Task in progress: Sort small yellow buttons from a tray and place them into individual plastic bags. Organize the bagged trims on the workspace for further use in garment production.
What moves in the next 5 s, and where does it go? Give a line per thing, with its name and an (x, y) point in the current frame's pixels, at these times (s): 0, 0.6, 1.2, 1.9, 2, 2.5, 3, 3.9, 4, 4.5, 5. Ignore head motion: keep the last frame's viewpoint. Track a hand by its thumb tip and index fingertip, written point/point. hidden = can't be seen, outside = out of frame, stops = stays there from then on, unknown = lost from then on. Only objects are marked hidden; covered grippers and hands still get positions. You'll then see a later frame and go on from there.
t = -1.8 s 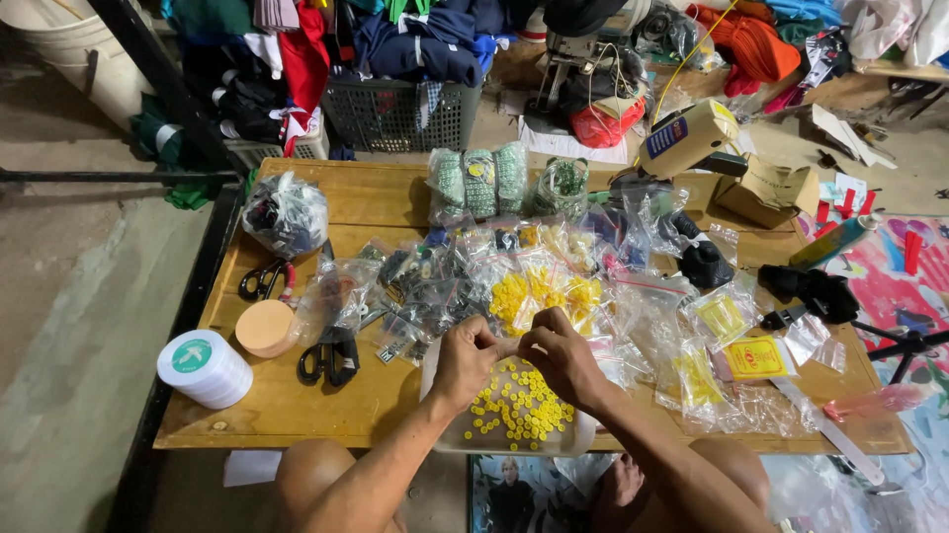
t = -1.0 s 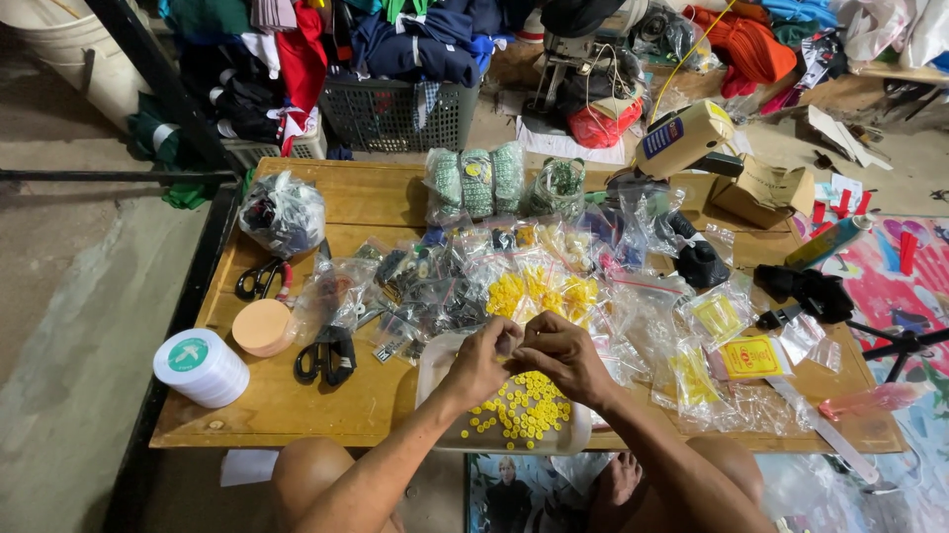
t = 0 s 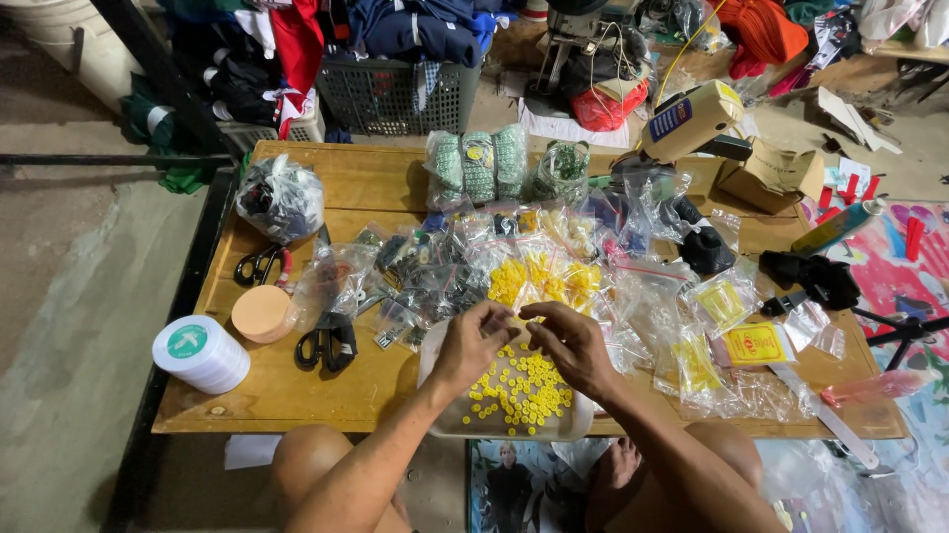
small clear zip bag: (510, 327) (467, 317) (470, 315) (472, 315) (472, 315) (473, 316) (468, 318) (475, 317) stops
left hand: (516, 332)/(517, 322) (484, 316)/(474, 316) (492, 320)/(485, 319) (490, 321)/(482, 318) (492, 324)/(485, 322) (492, 323)/(485, 319) (487, 321)/(480, 317) (494, 322)/(486, 318) stops
right hand: (530, 326)/(518, 311) (466, 407)/(456, 370) (477, 408)/(459, 397) (516, 413)/(527, 415) (517, 395)/(519, 396) (488, 394)/(474, 393) (532, 432)/(512, 439) (540, 389)/(539, 396) (523, 418)/(516, 426) (542, 374)/(525, 366) (548, 371)/(537, 351)

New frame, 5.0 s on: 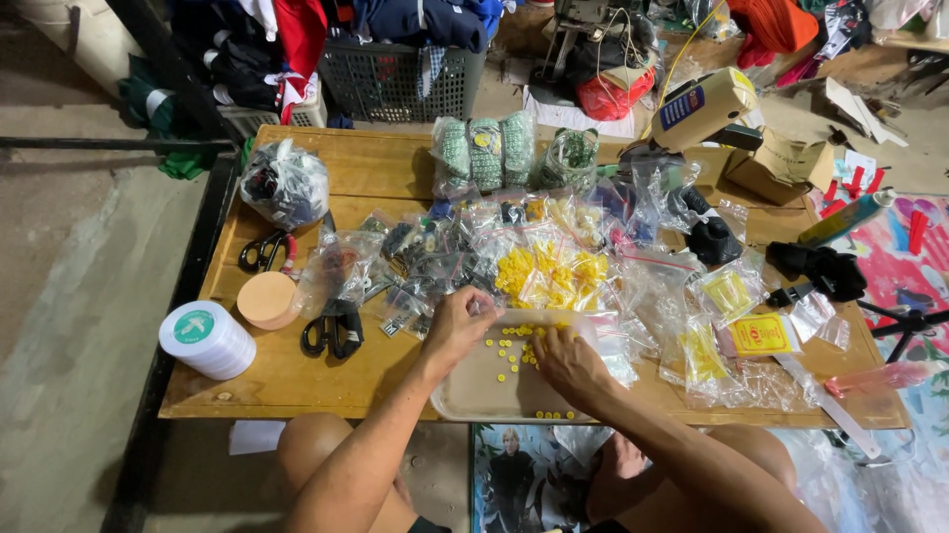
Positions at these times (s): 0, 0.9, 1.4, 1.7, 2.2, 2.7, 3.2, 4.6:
small clear zip bag: (482, 306) (514, 340) (518, 341) (506, 325) (509, 325) (518, 338) (517, 339) (523, 330)
left hand: (502, 314)/(495, 309) (538, 357)/(533, 324) (541, 355)/(536, 328) (525, 340)/(520, 315) (529, 343)/(524, 315) (527, 351)/(528, 325) (534, 357)/(531, 333) (521, 320)/(524, 323)
right hand: (551, 358)/(540, 338) (542, 332)/(532, 319) (544, 325)/(534, 320) (551, 379)/(527, 332) (541, 363)/(536, 366) (543, 330)/(538, 322) (531, 322)/(525, 319) (540, 325)/(536, 315)

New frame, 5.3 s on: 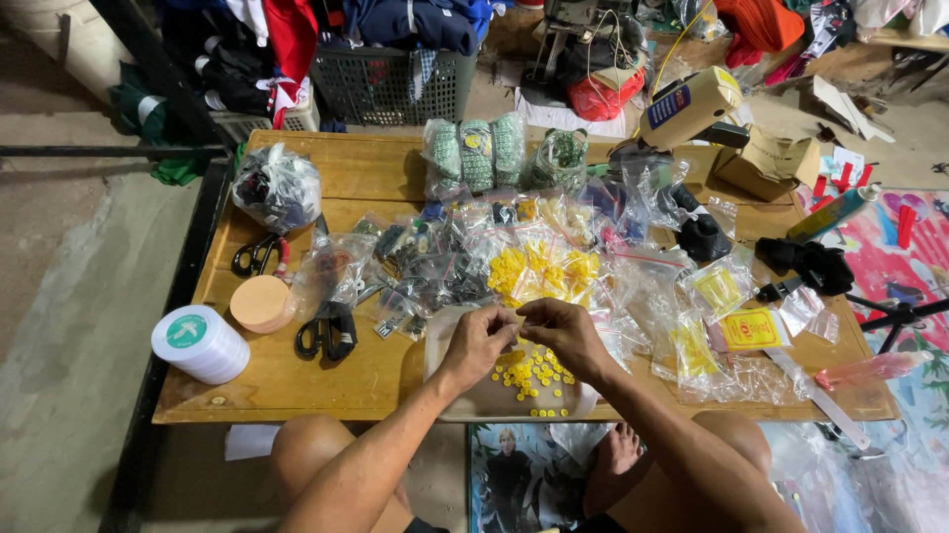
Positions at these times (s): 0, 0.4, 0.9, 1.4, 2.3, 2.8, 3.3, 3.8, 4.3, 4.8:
small clear zip bag: (515, 333) (512, 337) (514, 338) (510, 332) (516, 263) hidden hidden hidden hidden hidden
small clear zip bag: hidden hidden hidden hidden hidden hidden (608, 295) (519, 322) stops
left hand: (519, 326)/(519, 330) (516, 332)/(514, 338) (520, 322)/(517, 329) (514, 309)/(513, 320) (472, 292)/(476, 288) (479, 301)/(486, 298) (489, 306)/(497, 303) (511, 308)/(515, 316) (526, 313)/(520, 314) (536, 319)/(515, 322)
right hand: (515, 335)/(512, 315) (519, 337)/(519, 332) (524, 327)/(524, 329) (516, 317)/(521, 319) (542, 265)/(538, 254) (598, 335)/(604, 320) (612, 293)/(611, 288) (528, 329)/(528, 324) (523, 327)/(525, 324) (530, 325)/(528, 304)

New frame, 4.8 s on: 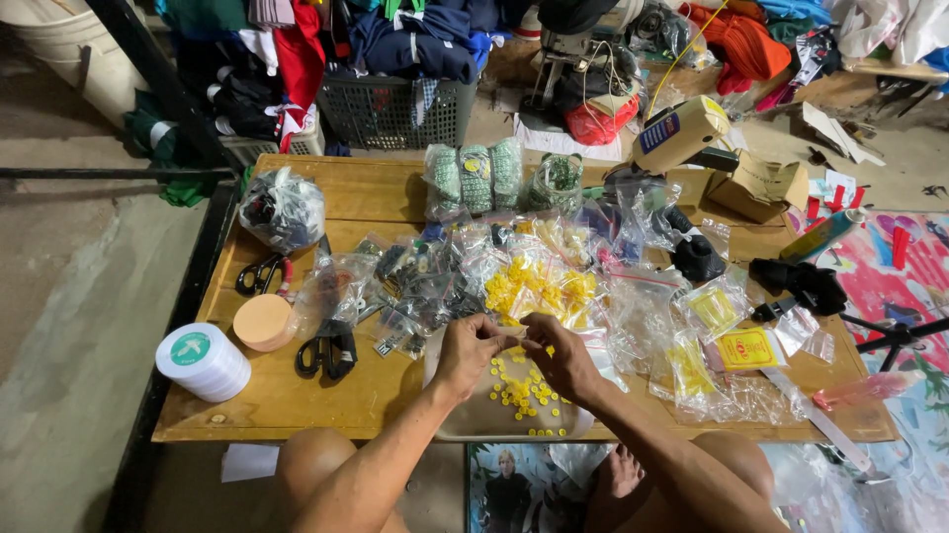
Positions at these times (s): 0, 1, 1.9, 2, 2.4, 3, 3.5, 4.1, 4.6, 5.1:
small clear zip bag: (513, 348) (510, 354) (511, 349) (513, 348) (509, 346) (511, 347) (508, 336) (499, 331) stops
left hand: (532, 338)/(510, 341) (522, 342)/(516, 343) (519, 352)/(507, 345) (522, 354)/(506, 345) (529, 363)/(523, 337) (530, 355)/(521, 338) (516, 333)/(502, 313) (519, 338)/(503, 315) (520, 342)/(506, 315) (518, 347)/(513, 322)
right hand: (527, 344)/(524, 323) (527, 339)/(525, 338) (520, 348)/(517, 345) (517, 350)/(514, 347) (508, 355)/(501, 353) (519, 338)/(509, 332) (546, 341)/(534, 328) (547, 382)/(533, 357) (521, 407)/(514, 360) (523, 384)/(516, 379)

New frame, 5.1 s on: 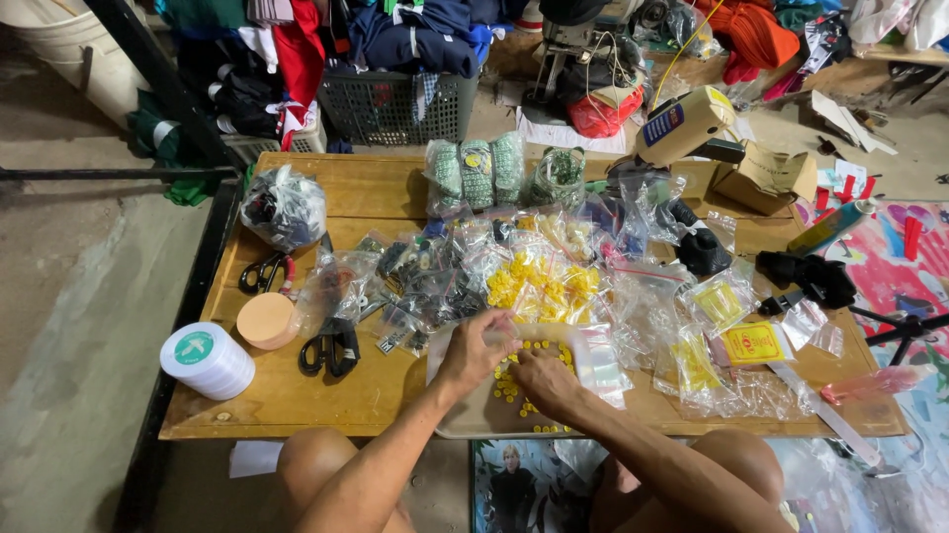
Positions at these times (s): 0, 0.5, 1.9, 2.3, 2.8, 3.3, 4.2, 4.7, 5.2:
small clear zip bag: (500, 333) (509, 345) (491, 331) (492, 329) (496, 336) (512, 351) (505, 340) (505, 339) (513, 351)
left hand: (520, 344)/(516, 319) (522, 359)/(517, 330) (510, 334)/(503, 315) (510, 334)/(504, 315) (517, 342)/(509, 323) (531, 369)/(527, 338) (517, 350)/(515, 321) (520, 356)/(518, 329) (528, 371)/(525, 343)
right hand: (527, 380)/(520, 376) (540, 354)/(531, 343) (555, 419)/(515, 355) (556, 391)/(524, 361) (527, 379)/(530, 382) (533, 342)/(521, 331) (524, 415)/(505, 377) (528, 382)/(525, 391) (529, 347)/(524, 334)

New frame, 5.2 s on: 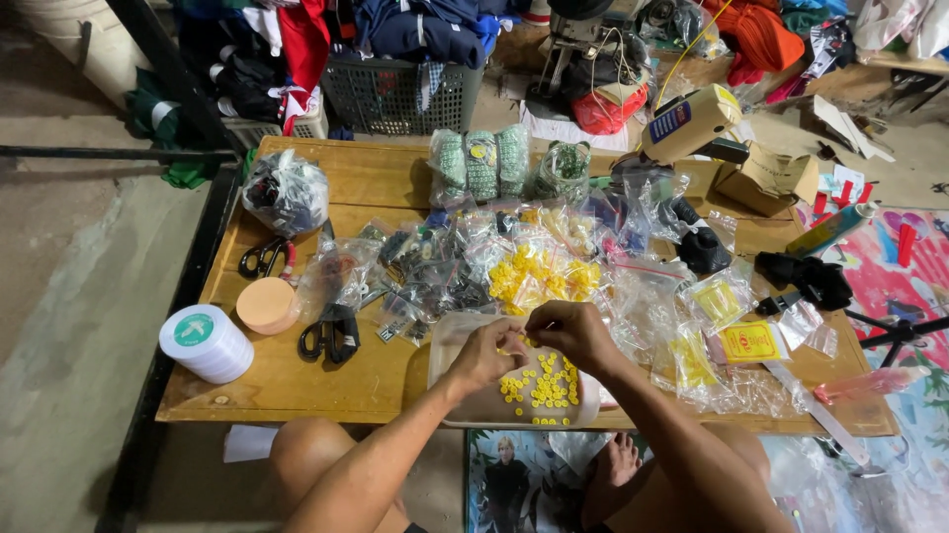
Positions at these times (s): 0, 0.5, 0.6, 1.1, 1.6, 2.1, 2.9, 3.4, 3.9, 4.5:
small clear zip bag: (513, 345) (512, 342) (507, 332) (501, 327) (501, 329) (504, 331) (511, 338) (513, 338) (512, 336) (505, 350)
left hand: (528, 365)/(525, 337) (528, 358)/(527, 332) (520, 349)/(519, 325) (518, 340)/(512, 318) (518, 344)/(514, 320) (519, 346)/(515, 323) (525, 355)/(521, 331) (527, 350)/(518, 327) (529, 351)/(515, 331) (506, 330)/(507, 335)
right hand: (530, 341)/(525, 328) (532, 332)/(529, 327) (541, 344)/(535, 338) (516, 395)/(511, 382) (519, 383)/(514, 380) (517, 378)/(513, 379) (537, 328)/(527, 320) (528, 330)/(524, 328) (519, 345)/(523, 329) (515, 362)/(512, 361)

